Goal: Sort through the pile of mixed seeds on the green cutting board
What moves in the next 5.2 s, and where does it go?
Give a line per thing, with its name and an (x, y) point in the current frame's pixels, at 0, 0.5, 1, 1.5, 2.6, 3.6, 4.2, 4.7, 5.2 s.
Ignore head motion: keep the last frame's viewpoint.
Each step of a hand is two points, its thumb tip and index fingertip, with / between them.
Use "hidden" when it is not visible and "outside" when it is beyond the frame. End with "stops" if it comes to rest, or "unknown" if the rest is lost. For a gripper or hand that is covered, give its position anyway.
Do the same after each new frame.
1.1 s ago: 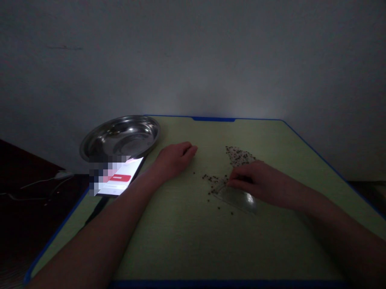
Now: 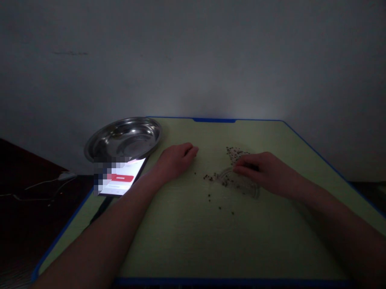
clear plastic protractor: (239, 182) (232, 190) (256, 195) (219, 190) (182, 206) (181, 203) (210, 255) (222, 259) (229, 216)
right hand: (232, 169)/(238, 178) (226, 177)/(232, 185) (247, 182)/(254, 189) (212, 178)/(214, 183) (178, 196)/(188, 197) (176, 193)/(183, 195) (197, 242)/(205, 244) (209, 250)/(216, 254) (224, 202)/(233, 211)

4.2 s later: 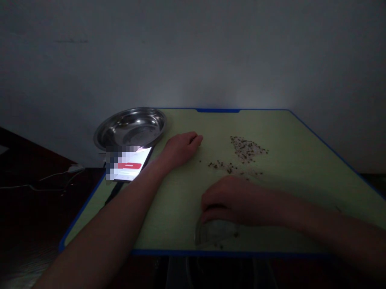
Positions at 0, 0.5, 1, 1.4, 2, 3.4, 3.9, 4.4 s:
clear plastic protractor: (215, 231) (226, 234) (233, 197) (243, 148) (218, 155) (228, 149) (242, 172) (251, 186)
pile of mixed seeds: (245, 151) (245, 151) (245, 151) (245, 151) (231, 164) (237, 164) (242, 146) (245, 149)
left hand: (201, 137)/(198, 147) (201, 137)/(198, 147) (199, 144)/(196, 144) (196, 140)/(195, 142) (192, 134)/(182, 146) (195, 142)/(195, 144) (192, 145)/(189, 148) (200, 146)/(192, 140)
right hand: (202, 220)/(210, 222) (214, 227)/(221, 231) (228, 184)/(237, 193) (246, 141)/(243, 143) (223, 149)/(216, 145) (227, 141)/(219, 143) (241, 165)/(236, 169) (250, 179)/(245, 183)

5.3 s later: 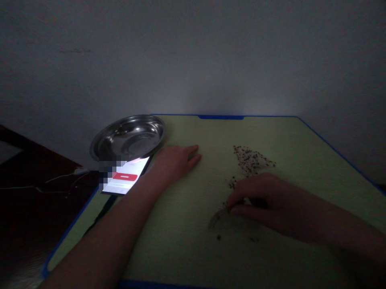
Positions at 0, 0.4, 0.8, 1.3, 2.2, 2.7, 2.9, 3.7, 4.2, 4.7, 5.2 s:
clear plastic protractor: (234, 220) (227, 215) (228, 213) (235, 229) (242, 188) (298, 196) (311, 214) (246, 189) (212, 196) (223, 163) (235, 163)
pile of mixed seeds: (250, 162) (251, 161) (251, 161) (248, 164) (248, 164) (248, 164) (248, 164) (247, 160) (251, 160) (234, 178) (240, 171)
left hand: (200, 156)/(196, 149) (200, 156)/(196, 148) (200, 157)/(196, 147) (199, 158)/(196, 149) (197, 157)/(194, 150) (178, 169)/(178, 172) (176, 182)/(173, 187) (177, 200)/(179, 183) (183, 207)/(180, 184) (181, 205)/(178, 184) (181, 209)/(179, 187)
right hand: (233, 208)/(229, 214) (224, 201)/(221, 206) (227, 202)/(223, 208) (229, 215)/(229, 220) (240, 175)/(239, 182) (296, 177)/(291, 185) (321, 200)/(308, 204) (243, 181)/(244, 185) (212, 184)/(214, 190) (226, 153)/(227, 160) (234, 151)/(237, 152)

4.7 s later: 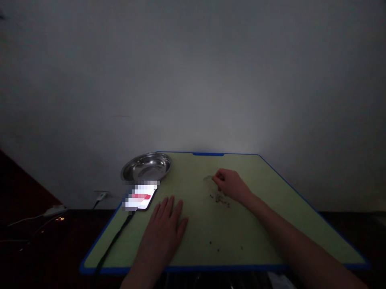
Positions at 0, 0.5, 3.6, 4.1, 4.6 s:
clear plastic protractor: (212, 185) (222, 186) (280, 225) (281, 229) (265, 205)
pile of mixed seeds: (220, 195) (226, 192) (230, 187) stops
left hand: (184, 219)/(181, 203) (184, 222)/(182, 206) outside outside unknown
right hand: (214, 177)/(215, 183) (220, 177)/(222, 179) (283, 213)/(292, 229) (284, 216)/(293, 233) (270, 193)/(276, 208)

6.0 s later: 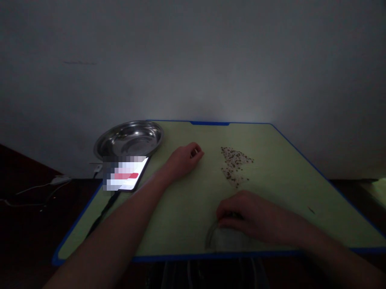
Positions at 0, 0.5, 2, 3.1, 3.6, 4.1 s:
clear plastic protractor: (228, 238) (232, 242) (258, 142) (244, 136) (231, 160) (229, 172)
left hand: (202, 153)/(200, 156) (198, 150)/(198, 154) (197, 150)/(194, 146) (183, 151)/(196, 142) (187, 153)/(198, 150) (195, 154)/(200, 155)
right hand: (220, 222)/(219, 228) (225, 228)/(225, 234) (263, 134)/(264, 141) (250, 123)/(247, 129) (235, 156)/(231, 157) (228, 167)/(226, 171)

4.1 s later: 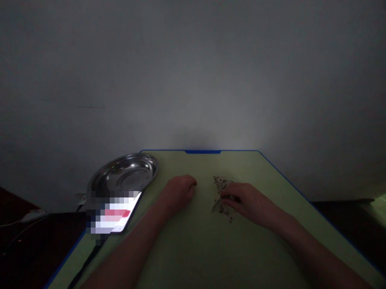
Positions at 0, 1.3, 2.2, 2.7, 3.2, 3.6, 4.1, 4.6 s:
clear plastic protractor: (224, 206) (218, 229) (245, 246) (238, 229) (236, 237) (235, 236) (230, 236) (229, 233)
left hand: (191, 186)/(196, 186) (193, 187)/(197, 189) (200, 184)/(196, 188) (201, 190)/(200, 183) stops
right hand: (223, 200)/(221, 204) (216, 217)/(211, 217) (243, 240)/(239, 241) (233, 222)/(233, 226) (230, 230)/(228, 232) (229, 229)/(228, 231) (225, 227)/(223, 230) (225, 226)/(222, 228)

